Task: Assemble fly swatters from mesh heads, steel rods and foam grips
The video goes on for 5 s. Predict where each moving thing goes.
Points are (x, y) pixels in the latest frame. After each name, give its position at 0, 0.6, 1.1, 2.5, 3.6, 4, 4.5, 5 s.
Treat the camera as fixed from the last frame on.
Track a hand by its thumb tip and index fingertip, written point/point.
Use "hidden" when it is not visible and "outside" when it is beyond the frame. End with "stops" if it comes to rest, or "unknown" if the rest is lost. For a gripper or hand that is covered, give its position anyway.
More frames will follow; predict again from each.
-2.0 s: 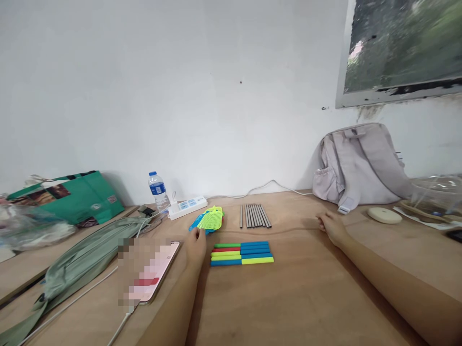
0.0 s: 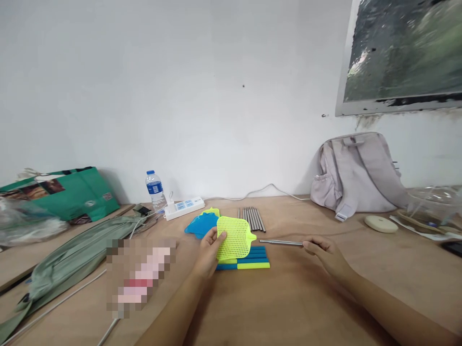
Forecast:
yellow mesh swatter head: (234, 237) (236, 240) (236, 248) (328, 199) (369, 252) (379, 279) (376, 265) (316, 232)
telescopic steel rod: (284, 243) (284, 241) (287, 248) (305, 229) (304, 258) (308, 278) (315, 276) (273, 242)
yellow foam grip: (253, 265) (253, 265) (253, 265) (253, 265) (265, 262) (271, 280) (280, 285) (247, 250)
left hand: (227, 233)/(225, 229) (230, 234)/(229, 232) (243, 254)/(241, 244) (246, 269)/(248, 265) (260, 268)/(262, 265) (271, 285)/(274, 276) (280, 293)/(281, 284) (247, 256)/(254, 249)
right hand: (302, 242)/(302, 250) (302, 242)/(300, 247) (302, 250)/(301, 254) (299, 236)/(298, 239) (298, 246)/(289, 249) (288, 263)/(275, 266) (292, 276)/(277, 276) (292, 240)/(291, 247)

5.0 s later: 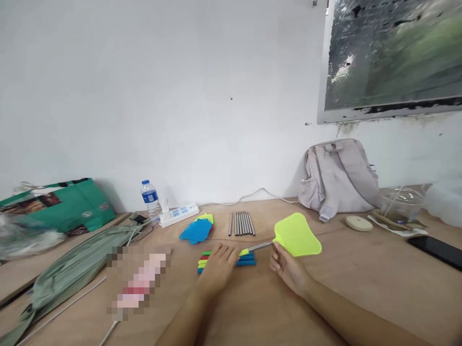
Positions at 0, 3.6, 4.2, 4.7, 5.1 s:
yellow mesh swatter head: (297, 235) hidden hidden hidden (336, 226)
telescopic steel rod: (261, 246) (272, 217) (266, 248) (266, 269) (271, 271)
yellow foam grip: (238, 255) (201, 268) (180, 289) (159, 310) (171, 310)
left hand: (237, 260)/(243, 253) (210, 259)/(214, 252) (190, 288)/(194, 280) (194, 302)/(194, 305) (207, 305)/(211, 294)

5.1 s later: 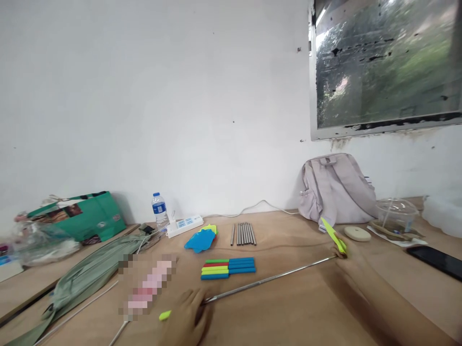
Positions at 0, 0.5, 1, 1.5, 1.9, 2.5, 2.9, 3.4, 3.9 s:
yellow mesh swatter head: (333, 235) (326, 229) (334, 179) (325, 179) (330, 179) (329, 181) (325, 186) (384, 220) (379, 229)
telescopic steel rod: (271, 279) (251, 277) (249, 252) (253, 242) (248, 239) (244, 239) (242, 244) (257, 276) (289, 279)
yellow foam grip: (177, 310) (166, 310) hidden hidden hidden hidden hidden (180, 302) hidden
left hand: (210, 309)/(213, 300) (321, 273)/(315, 247) (303, 224)/(305, 230) (295, 215)/(303, 211) (291, 213)/(297, 209) (287, 210)/(292, 205) (290, 213)/(296, 214) (318, 261)/(313, 251) (295, 274)/(292, 292)
right hand: (331, 233)/(339, 240) (326, 225)/(330, 231) (342, 182)/(348, 174) (335, 181)/(335, 172) (336, 186)/(339, 178) (328, 188)/(337, 180) (317, 195)/(312, 196) (364, 230)/(366, 232) (350, 234)/(353, 234)

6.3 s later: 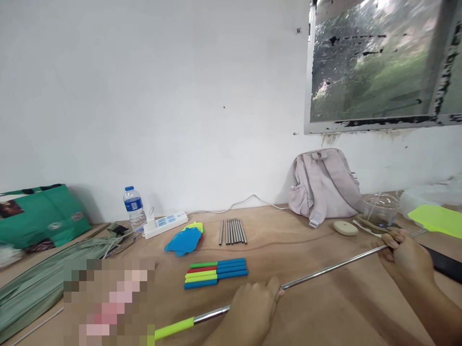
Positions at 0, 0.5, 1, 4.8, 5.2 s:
yellow mesh swatter head: (437, 220) (450, 222) (443, 229) (349, 245) (328, 244)
telescopic steel rod: (314, 276) (344, 269) (333, 268) (251, 255) (252, 255)
yellow foam grip: (170, 331) (199, 313) (197, 300) (162, 267) (183, 266)
left hand: (278, 293)/(274, 298) (254, 298)/(257, 300) (229, 297)/(227, 300) (171, 268)/(166, 272) (191, 267)/(189, 272)
right hand: (391, 230)/(403, 242) (421, 234)/(429, 251) (358, 240)/(362, 259) (344, 249)/(344, 242) (323, 253)/(320, 245)

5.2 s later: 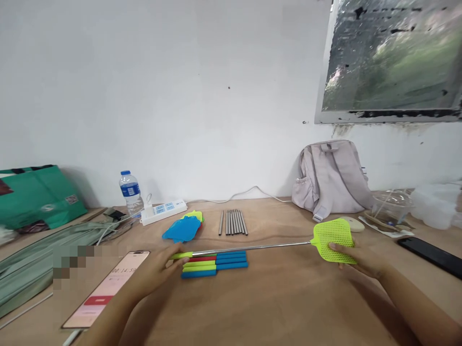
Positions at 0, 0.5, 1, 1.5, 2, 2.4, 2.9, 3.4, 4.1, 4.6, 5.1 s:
yellow mesh swatter head: (334, 240) (314, 247) (309, 253) (290, 263) (298, 247) (240, 197) (267, 182) (295, 216) stops
telescopic steel rod: (253, 248) (254, 255) (254, 259) (247, 266) (251, 258) (238, 232) (277, 213) (317, 230) stops
yellow foam grip: (179, 256) (204, 263) (211, 265) (220, 270) (222, 267) (236, 270) (285, 245) (333, 243) (343, 251) stops
blue mesh swatter head: (183, 229) (183, 229) (183, 229) (183, 229) (183, 229) (183, 229) (183, 229) (183, 229) (184, 229) (185, 231) (173, 219)
telescopic steel rod: (244, 222) (244, 222) (244, 222) (244, 222) (244, 222) (244, 222) (244, 222) (244, 222) (242, 223) (246, 224) (272, 225)
left hand: (188, 258)/(185, 262) (210, 264)/(208, 268) (219, 268)/(221, 267) (227, 272)/(226, 273) (230, 269)/(229, 271) (241, 265)/(245, 269) (246, 278)/(250, 273) (196, 248)/(200, 247) (173, 250)/(185, 231) (184, 246)/(191, 234) (173, 231)/(175, 227)
right hand: (328, 249)/(325, 241) (311, 253)/(305, 248) (304, 260)/(297, 255) (283, 268)/(278, 264) (310, 239)/(291, 249) (253, 270)/(245, 258) (283, 236)/(276, 237) (321, 241)/(315, 237) (247, 238)/(244, 234) (251, 233)/(250, 231) (272, 228)/(267, 231)

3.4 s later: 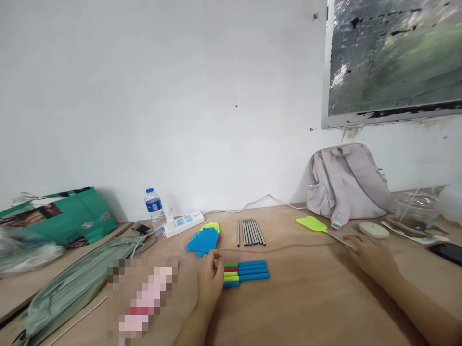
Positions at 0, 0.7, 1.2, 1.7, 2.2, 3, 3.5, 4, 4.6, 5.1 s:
yellow foam grip: (355, 250) (366, 259) stops
blue mesh swatter head: (204, 240) (205, 239) (206, 241) (196, 230) (231, 248) (237, 253) (237, 254) (237, 254) (236, 256) (237, 260)
telescopic steel rod: (261, 232) (260, 232) (263, 232) (289, 232) (279, 249) (281, 248) (281, 248) (280, 250) (282, 253) (286, 260)
left hand: (219, 258)/(222, 257) (196, 259)/(205, 241) (206, 256)/(211, 243) (196, 242)/(198, 238) (224, 246)/(220, 246) (232, 251)/(230, 247) (231, 251)/(229, 247) (232, 250)/(230, 247) (229, 250)/(227, 247) (242, 262)/(235, 253)
right hand: (342, 248)/(335, 244) (265, 246)/(262, 242) (269, 241)/(267, 240) (290, 236)/(285, 239) (295, 255)/(293, 260) (300, 253)/(299, 254) (301, 253)/(299, 255) (300, 254)/(298, 255) (300, 255)/(297, 257) (302, 259)/(306, 269)

